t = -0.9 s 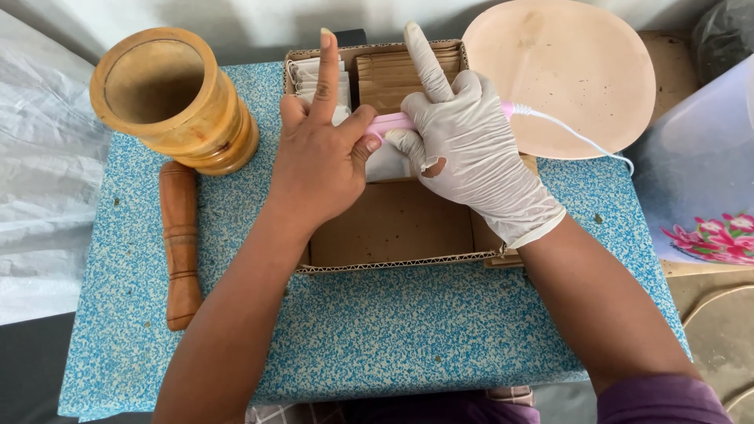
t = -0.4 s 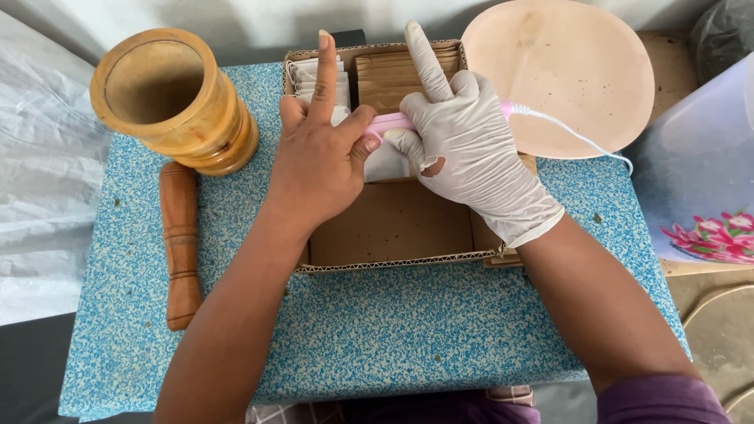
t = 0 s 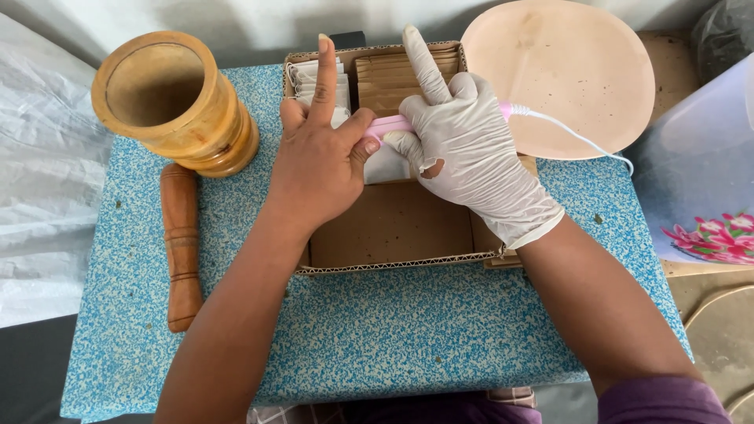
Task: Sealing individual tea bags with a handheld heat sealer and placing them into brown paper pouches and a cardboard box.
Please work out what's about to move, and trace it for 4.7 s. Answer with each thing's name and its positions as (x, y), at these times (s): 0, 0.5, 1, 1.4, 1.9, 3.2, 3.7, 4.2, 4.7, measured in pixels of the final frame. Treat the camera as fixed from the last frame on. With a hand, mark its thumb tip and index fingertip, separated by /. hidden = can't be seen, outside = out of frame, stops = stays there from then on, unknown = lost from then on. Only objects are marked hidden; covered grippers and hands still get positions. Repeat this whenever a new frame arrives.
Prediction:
pink handheld heat sealer: (403, 124) (404, 123) (403, 124) (402, 123) (399, 120) (544, 97) (652, 199) (637, 226) (628, 220)
left hand: (370, 139)/(368, 135) (371, 139)/(371, 131) (373, 140)/(371, 130) (371, 139)/(369, 132) (374, 143)/(367, 96) (465, 92)/(501, 53) (609, 185)/(633, 158) (553, 219)/(567, 196) (539, 210)/(554, 189)
right hand: (395, 136)/(426, 130) (398, 133)/(430, 131) (399, 134)/(428, 133) (400, 134)/(430, 133) (404, 129)/(420, 111) (533, 108)/(569, 124) (629, 209)/(660, 180) (608, 236)/(647, 211) (604, 233)/(646, 200)

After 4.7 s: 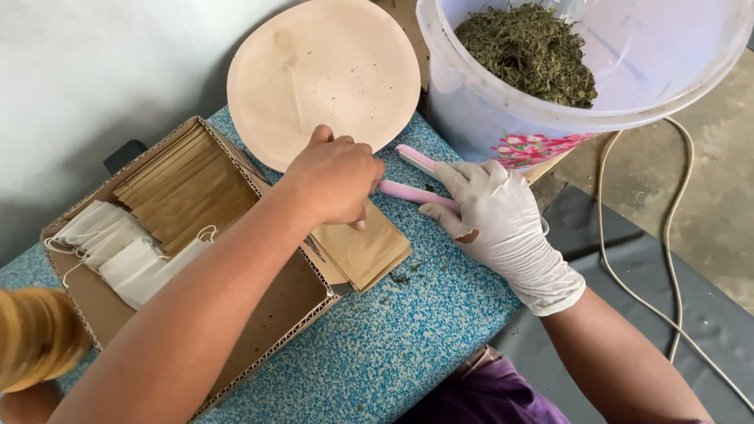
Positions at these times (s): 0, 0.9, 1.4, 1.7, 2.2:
pink handheld heat sealer: (431, 188) (418, 194) (405, 190) (403, 192) hidden
brown paper pouch: (363, 243) (363, 243) (360, 241) (362, 237) (277, 180)
left hand: (360, 223)/(361, 196) (343, 214)/(356, 183) (347, 223)/(353, 174) (343, 192)/(350, 183) (224, 123)/(226, 132)
right hand: (421, 211)/(433, 164) (409, 217)/(420, 176) (385, 211)/(393, 180) (385, 210)/(390, 179) (299, 207)/(298, 128)

